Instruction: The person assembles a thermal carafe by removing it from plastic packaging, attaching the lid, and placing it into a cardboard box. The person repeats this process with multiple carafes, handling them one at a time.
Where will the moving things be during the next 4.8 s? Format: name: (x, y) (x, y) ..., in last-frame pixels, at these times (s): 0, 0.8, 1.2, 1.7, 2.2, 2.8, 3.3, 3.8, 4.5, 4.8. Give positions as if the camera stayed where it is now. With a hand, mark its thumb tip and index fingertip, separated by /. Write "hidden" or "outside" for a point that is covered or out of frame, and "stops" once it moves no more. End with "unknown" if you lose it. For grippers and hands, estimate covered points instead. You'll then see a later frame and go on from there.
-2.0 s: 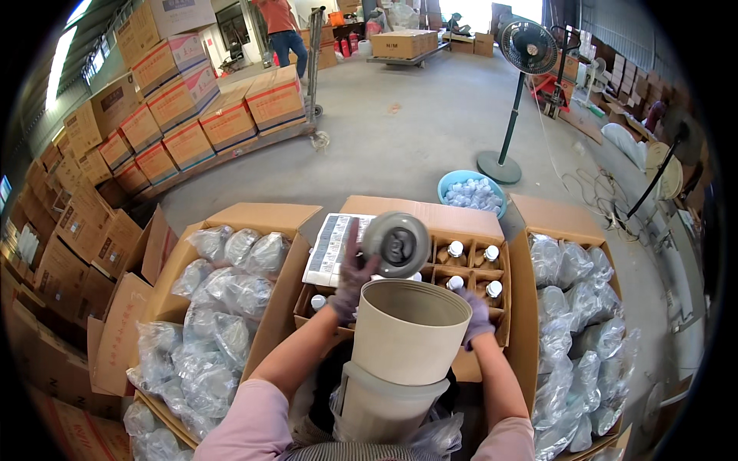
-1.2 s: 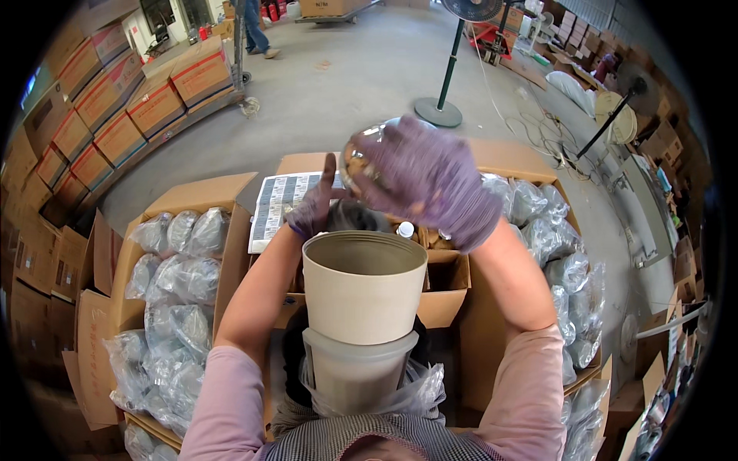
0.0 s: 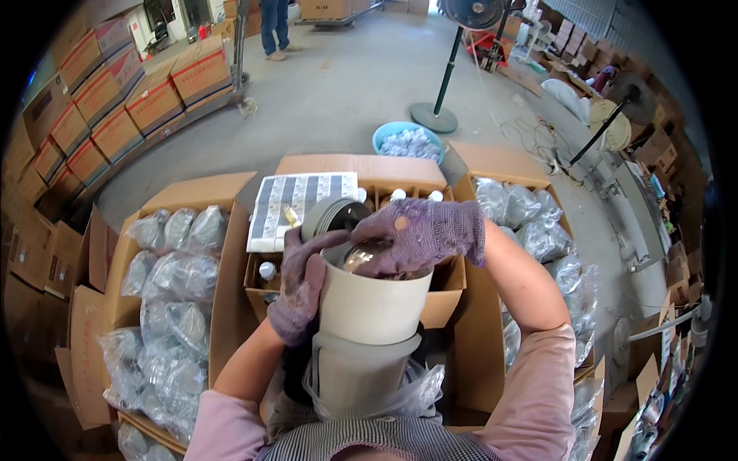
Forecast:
beige thermal carafe body: (369, 334) (375, 346) (377, 354) (379, 353) (387, 342) (379, 332) (419, 315) (424, 304) (432, 301) (426, 315)
grey round screw-on base cap: (334, 222) (336, 238) (344, 239) (345, 239) (298, 216) (289, 229) stops
silver glass vacuum liner: (375, 258) (363, 284) (375, 291) (385, 292) (377, 277) hidden hidden hidden hidden hidden
clear plastic bag of beige carafe: (413, 390) (413, 390) (413, 390) (413, 390) (413, 390) (377, 395) (376, 369) (371, 405) (366, 437) (357, 434)
left hand: (326, 258)/(340, 237) (338, 274)/(344, 252) (337, 277)/(348, 255) (342, 273)/(354, 257) (294, 216)/(288, 197) (309, 301)/(300, 276) (361, 420)/(330, 361) (372, 407)/(354, 357) (367, 421)/(317, 390) (398, 404)/(330, 368)
right hand: (362, 271)/(356, 245) (378, 300)/(351, 262) (400, 313)/(365, 264) (385, 283)/(358, 273) (383, 286)/(375, 272) (379, 306)/(384, 273) (486, 273)/(481, 260) (486, 262)/(477, 257) (483, 263)/(466, 257) (472, 276)/(447, 260)

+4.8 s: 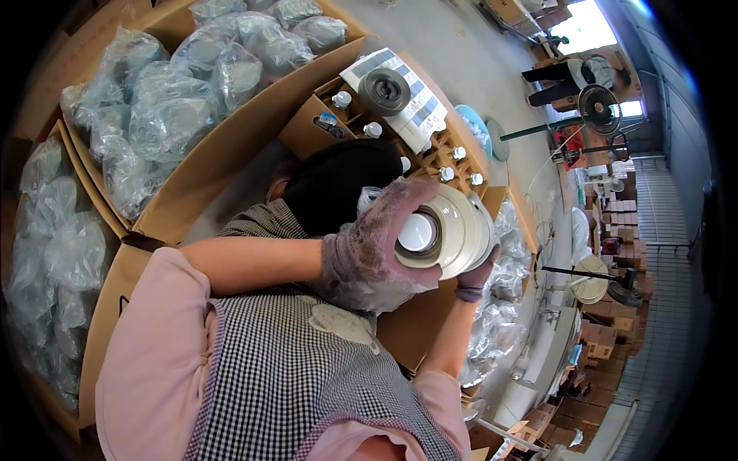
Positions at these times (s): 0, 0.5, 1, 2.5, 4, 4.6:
beige thermal carafe body: (447, 233) (448, 236) (437, 237) (429, 226) (464, 230) (435, 216)
left hand: (430, 270)/(438, 189) (447, 270)/(460, 189) (421, 259)/(452, 188) (424, 220)/(429, 159) (329, 262)/(343, 250) (347, 324)/(396, 296)
right hand: (491, 237)/(478, 215) (469, 233)/(462, 210) (475, 247)/(463, 222) (485, 252)/(459, 223) (519, 225)/(514, 200) (455, 150)/(446, 129)

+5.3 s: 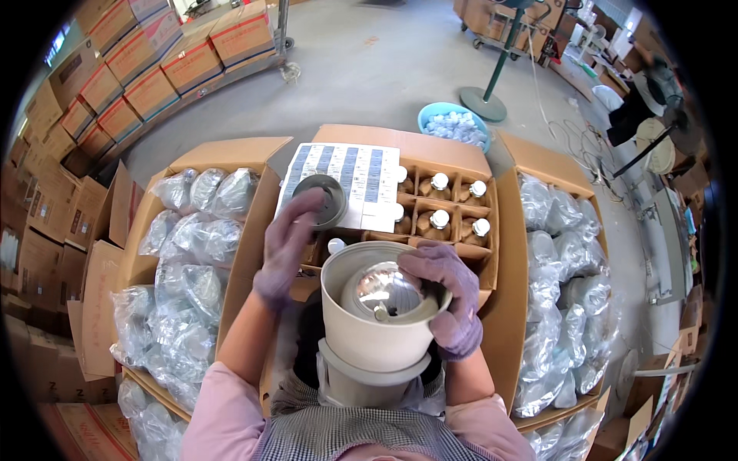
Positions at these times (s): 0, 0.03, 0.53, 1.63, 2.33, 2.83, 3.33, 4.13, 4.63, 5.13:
beige thermal carafe body: (381, 328) (381, 324) (386, 324) (386, 324) (386, 324) (386, 324) (386, 324) (372, 334) (381, 339) (378, 365)
grey round screw-on base cap: (319, 201) (320, 201) (325, 173) (374, 126) (397, 106) (385, 207) (395, 241) (377, 233) (399, 253) (412, 283)
silver glass vacuum liner: (387, 290) (388, 287) (407, 262) (407, 262) (407, 262) (407, 262) hidden hidden hidden hidden
left hand: (306, 236)/(327, 220) (320, 224)/(315, 203) (326, 199)/(313, 167) (352, 147)/(355, 116) (415, 200)/(416, 129) (345, 214)/(369, 181) (377, 257)/(398, 221) (328, 229)/(364, 192) (333, 227)/(370, 231) (343, 250)/(389, 265)
right hand: (419, 318)/(410, 262) (419, 316)/(411, 261) (476, 209)/(465, 181) (390, 165)/(422, 89) (401, 128)/(400, 78) (473, 151)/(435, 162) (448, 199)/(410, 204) (454, 245)/(426, 209) (425, 293)/(406, 233) (430, 339)/(403, 297)

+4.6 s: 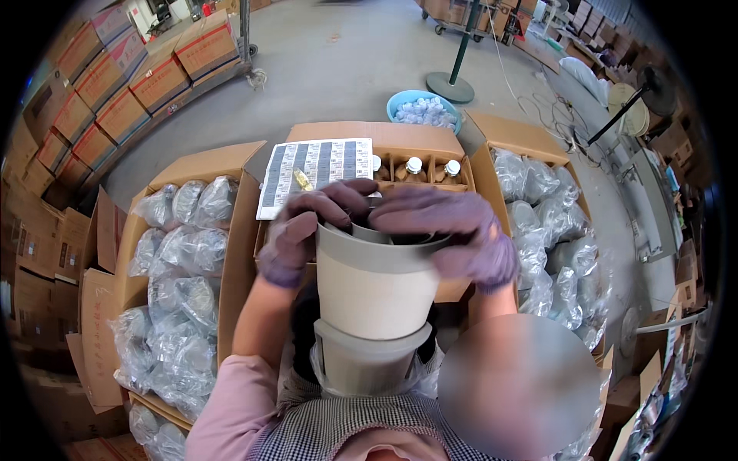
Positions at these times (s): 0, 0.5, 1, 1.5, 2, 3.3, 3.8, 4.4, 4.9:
beige thermal carafe body: (375, 317) (373, 348) (396, 366) (377, 393) (346, 408) (374, 380) (400, 360) (138, 325) (102, 298)
grey round screw-on base cap: (381, 236) (387, 282) (434, 334) (406, 304) (336, 305) (435, 282) (531, 263) (137, 227) hidden
clear plastic bag of beige carafe: (421, 378) (421, 378) (421, 378) (421, 378) (350, 382) (415, 305) (457, 264) (178, 265) (95, 302)
left hand: (314, 214)/(349, 215) (326, 235)/(372, 245) (365, 289)/(380, 289) (307, 398)/(310, 382) (254, 337)/(263, 252) (367, 287)/(357, 261) (368, 364)/(368, 315) (143, 351)/(102, 301) (123, 293)/(121, 288)
right hand: (409, 263)/(384, 211) (421, 305)/(388, 267) (459, 357)/(423, 307) (468, 291)/(429, 273) (427, 260)/(389, 205) (473, 313)/(475, 295) (615, 308)/(620, 246) (316, 206)/(306, 173) (220, 320)/(212, 314)

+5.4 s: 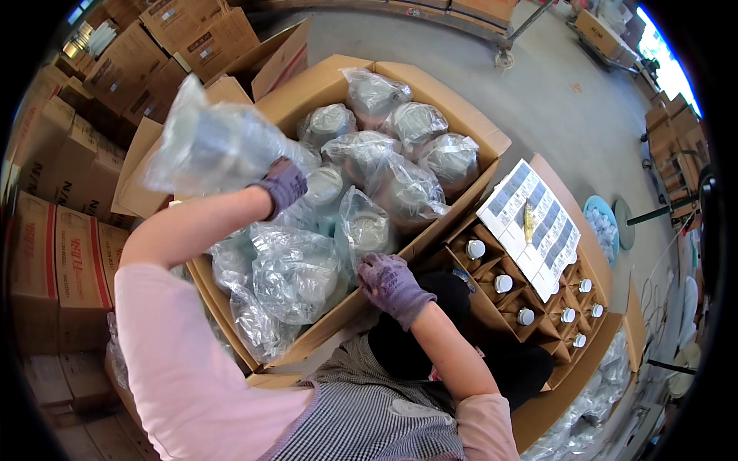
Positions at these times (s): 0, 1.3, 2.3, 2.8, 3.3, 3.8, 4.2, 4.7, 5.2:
pink thermal carafe: hidden hidden (376, 155) (517, 382) (528, 381) (540, 370) (546, 372) (538, 387) (540, 375)
clear plastic bag of pink carafe: hidden hidden (362, 153) (530, 371) (468, 387) (517, 402) (525, 406) (500, 425) (497, 420)
small yellow utility knife: (528, 221) (528, 221) (528, 221) (528, 221) (528, 221) (523, 218) (544, 238) (538, 358) hidden
black oval label sticker: hidden hidden hidden (539, 349) (552, 363) (549, 386) (557, 383) (549, 379) hidden
left hand: (286, 187)/(282, 187) (381, 180)/(373, 176) (340, 226)/(347, 190) (518, 342)/(538, 322) (412, 409)/(434, 408) (534, 221)/(517, 195) (554, 242)/(554, 234) (543, 368)/(547, 359) (508, 419)/(527, 397)
right hand: (360, 282)/(362, 275) (334, 274)/(338, 267) (526, 227)/(496, 206) (565, 365)/(597, 330) (594, 379)/(608, 355) (586, 361)/(596, 353) (593, 359)/(599, 353) (594, 362)/(596, 359) (593, 365)/(595, 360)

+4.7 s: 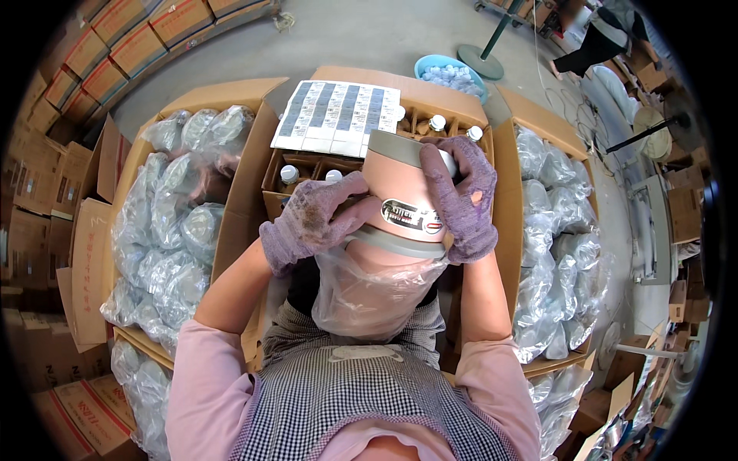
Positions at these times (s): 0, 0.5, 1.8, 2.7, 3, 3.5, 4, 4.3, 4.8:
pink thermal carafe: (394, 230) (396, 220) (396, 225) (405, 230) (410, 232) (409, 237) (405, 241) stops
clear plastic bag of pink carafe: (371, 294) (378, 293) (367, 277) (378, 326) (378, 319) (383, 322) stops
small yellow utility knife: (360, 205) hidden (331, 166) (354, 284) (369, 259) (395, 215) hidden hidden hidden
black oval label sticker: (411, 216) hidden (330, 146) (330, 146) (330, 146) hidden hidden hidden hidden
blue and white barcode sticker: hidden hidden hidden (407, 201) (410, 204) (423, 214) (427, 226) stops
left hand: (370, 209)/(365, 198) (361, 281)/(354, 245) (355, 162)/(355, 153) (371, 285)/(361, 251) (375, 189)/(377, 178) (403, 212)/(393, 202) (405, 234)/(403, 235) (398, 237)/(412, 236) (408, 236)/(397, 235)
right hand: (423, 157)/(431, 153) (439, 162)/(444, 157) (478, 148)/(455, 161) (484, 133)/(456, 150) (493, 135)/(463, 157) (478, 148)/(456, 162) (470, 151)/(448, 161) (466, 148)/(445, 161) (466, 146)/(443, 159)

